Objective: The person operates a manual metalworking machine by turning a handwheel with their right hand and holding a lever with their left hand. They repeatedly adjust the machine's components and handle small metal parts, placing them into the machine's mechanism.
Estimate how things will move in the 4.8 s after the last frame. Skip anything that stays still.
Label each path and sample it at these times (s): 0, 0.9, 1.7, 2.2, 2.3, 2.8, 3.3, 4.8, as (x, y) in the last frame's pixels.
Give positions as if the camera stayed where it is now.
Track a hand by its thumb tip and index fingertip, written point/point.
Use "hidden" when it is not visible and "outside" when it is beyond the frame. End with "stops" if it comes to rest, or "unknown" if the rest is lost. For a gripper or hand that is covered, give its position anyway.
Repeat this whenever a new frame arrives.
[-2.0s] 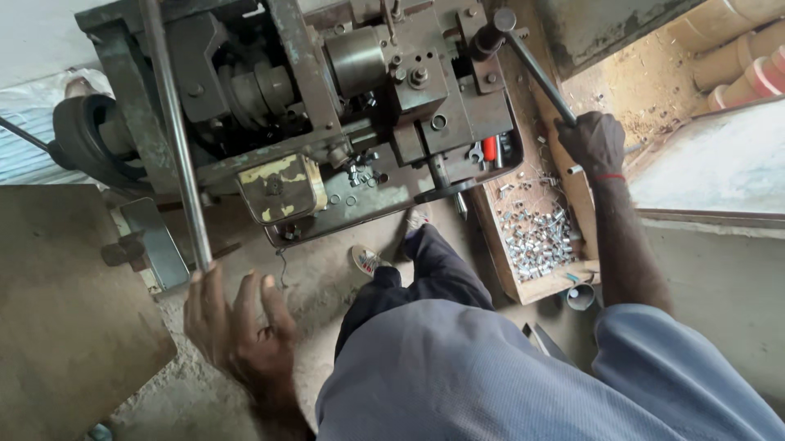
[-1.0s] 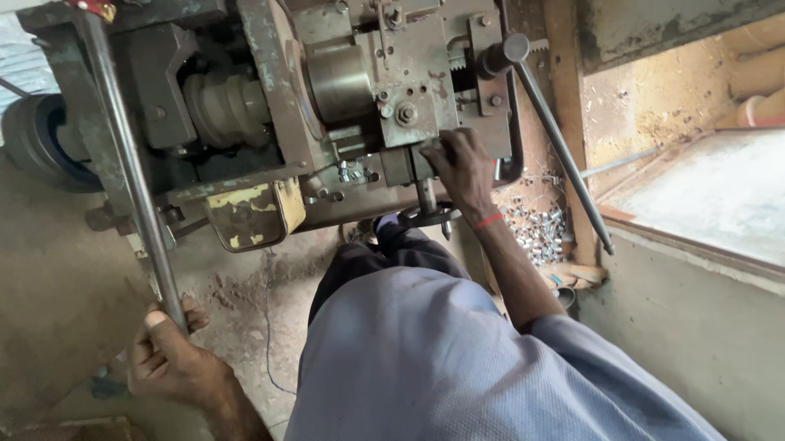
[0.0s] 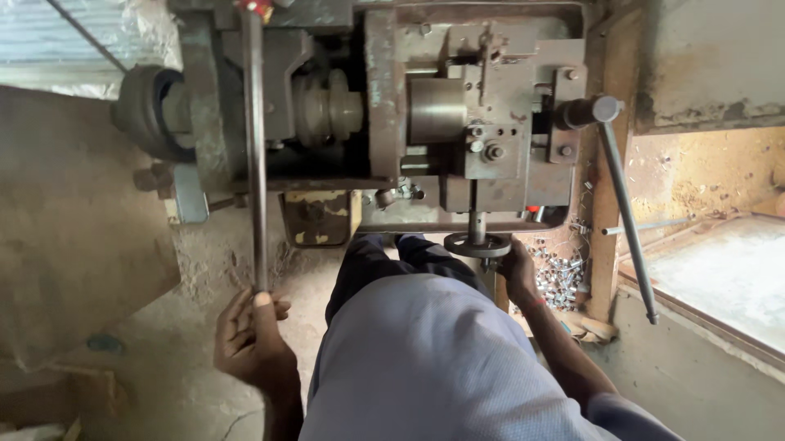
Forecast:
long steel lever with red cloth: (256, 159) (272, 143) (278, 150) (256, 174) (253, 177) (243, 190) (237, 219) (241, 168)
black handwheel: (477, 245) (470, 246) (474, 243) (480, 237) (481, 236) (481, 234) (488, 226) (480, 249)
left hand: (260, 297)/(251, 287) (270, 307)/(265, 295) (275, 307)/(266, 293) (281, 302)/(272, 292) (279, 302)/(271, 292) (277, 300)/(269, 293) (291, 303)/(278, 297) (116, 343)/(153, 307)
right hand: (512, 237)/(493, 234) (440, 244)/(450, 245) (435, 242)/(436, 245) (443, 239)/(448, 245) (442, 239)/(448, 244) (443, 235)/(443, 240) (449, 230)/(445, 238) (444, 248)/(451, 243)

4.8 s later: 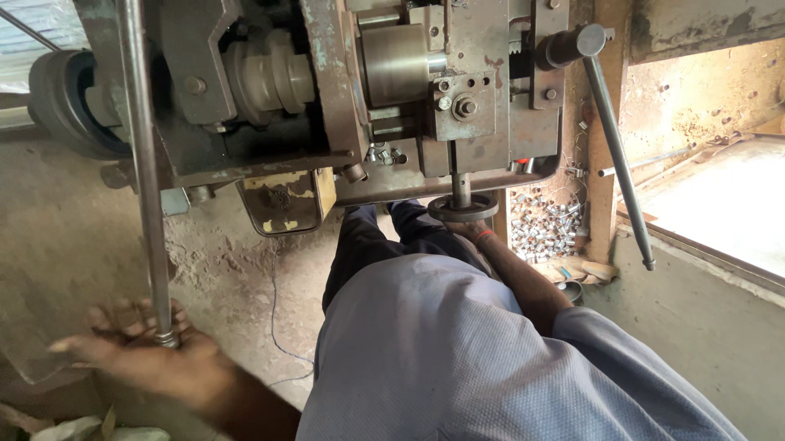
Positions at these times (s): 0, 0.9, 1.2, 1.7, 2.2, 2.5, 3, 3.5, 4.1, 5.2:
long steel lever with red cloth: (145, 159) (105, 153) (106, 157) (112, 156) (99, 150) (106, 155) (102, 154) (103, 161) (103, 162) (118, 175)
left hand: (69, 353)/(106, 311) outside outside outside outside (9, 315)/outside (10, 330)/outside outside/(19, 332) outside (23, 356)/(13, 346)
right hand: (426, 209)/(434, 203) (424, 212)/(430, 201) (421, 216)/(427, 211) (486, 232)/(477, 236) (486, 228)/(479, 229) (439, 230)/(434, 235) (499, 204)/(472, 232) (512, 200)/(482, 233) (490, 205)/(473, 238) (423, 232)/(424, 229)

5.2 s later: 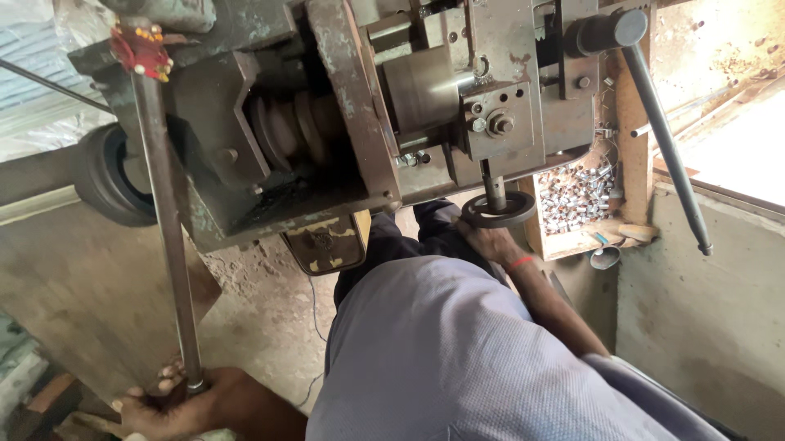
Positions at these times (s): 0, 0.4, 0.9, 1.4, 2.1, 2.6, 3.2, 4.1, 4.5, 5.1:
long steel lever with red cloth: (168, 220) (154, 221) (154, 218) (153, 215) (153, 211) (161, 216) (181, 215) (158, 219) stops
left hand: (135, 402)/(123, 392) (120, 380)/(90, 397) (123, 371)/(88, 388) (125, 375)/(85, 394) (95, 402)/(106, 379) (129, 402)/(125, 394) (191, 367)/(152, 388) (122, 391)/(106, 392) (129, 383)/(93, 396) (130, 380)/(88, 396)
right hand: (460, 225)/(460, 220) (488, 231)/(480, 223) (505, 215)/(494, 234) (553, 193)/(528, 229) (507, 214)/(505, 216) (489, 215)/(482, 210) (474, 218)/(481, 212) (511, 218)/(497, 230) (553, 194)/(529, 230) (469, 218)/(472, 212)

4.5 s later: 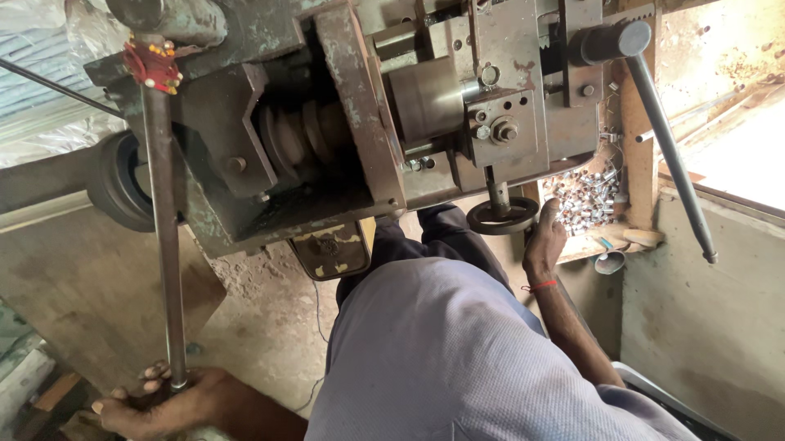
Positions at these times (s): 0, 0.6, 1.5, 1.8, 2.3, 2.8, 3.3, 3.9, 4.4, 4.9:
long steel lever with red cloth: (166, 223) (166, 222) (168, 229) (166, 222) (170, 224) (163, 231) (169, 226) (184, 239) (172, 229) (169, 230)
left hand: (138, 388)/(104, 400) (140, 385)/(99, 401) (136, 396)/(114, 402) (116, 409)/(114, 391) (111, 405)/(96, 389) (136, 400)/(101, 405) (140, 393)/(106, 393) (157, 384)/(119, 388) (137, 382)/(100, 390) (129, 395)/(96, 400)
right hand: (558, 203)/(534, 238) (474, 226)/(477, 220) (475, 246)/(469, 245) (508, 222)/(502, 215) (552, 210)/(520, 212) (554, 205)/(534, 242) (491, 220)/(494, 225) (497, 231)/(495, 215) (516, 230)/(507, 225) (548, 211)/(517, 221)

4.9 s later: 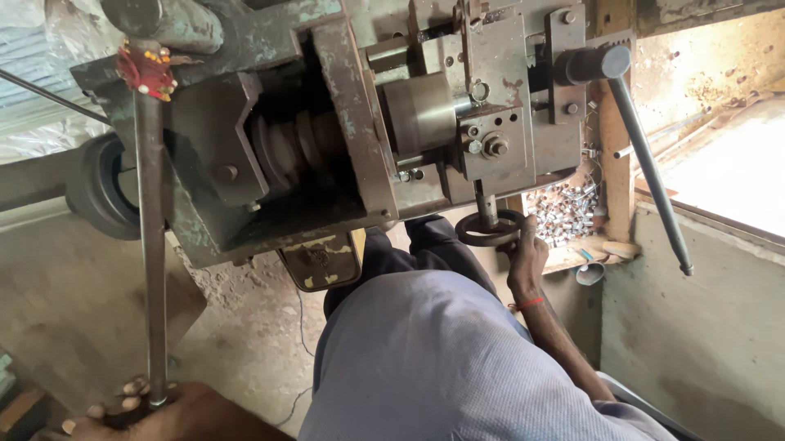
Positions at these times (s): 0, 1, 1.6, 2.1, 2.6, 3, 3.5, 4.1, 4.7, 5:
left hand: (107, 411)/(70, 417) (100, 411)/(85, 412) (155, 387)/(106, 424) (122, 389)/(79, 415) (68, 437)/(105, 401) (128, 388)/(80, 412) (97, 418)/(71, 425) (136, 394)/(86, 430) (102, 412)/(97, 418) (67, 434)/(105, 415)
right hand: (534, 217)/(504, 227) (504, 228)/(502, 229) (464, 237)/(462, 236) (476, 234)/(472, 232) (543, 211)/(512, 237) (542, 209)/(517, 239) (505, 225)/(499, 231) (465, 235)/(466, 227) (508, 223)/(494, 244) (545, 211)/(518, 245)

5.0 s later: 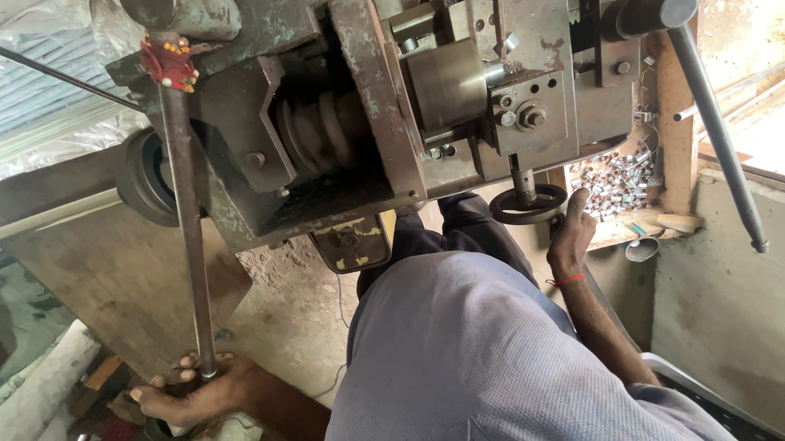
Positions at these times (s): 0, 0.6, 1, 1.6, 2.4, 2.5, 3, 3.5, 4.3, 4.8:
left hand: (130, 398)/(161, 383) (136, 402)/(161, 384) (165, 382)/(146, 388) (172, 363)/(137, 390) (137, 394)/(156, 386) (129, 396)/(160, 381) (147, 393)/(156, 376) (132, 398)/(156, 384) (153, 388)/(145, 392) (127, 401)/(160, 384)
right hand: (588, 191)/(557, 227) (497, 218)/(501, 218) (504, 230)/(497, 227) (527, 229)/(517, 229) (584, 193)/(550, 225) (585, 192)/(553, 226) (558, 203)/(541, 227) (525, 231)/(516, 235) (523, 211)/(522, 210) (585, 197)/(544, 217)

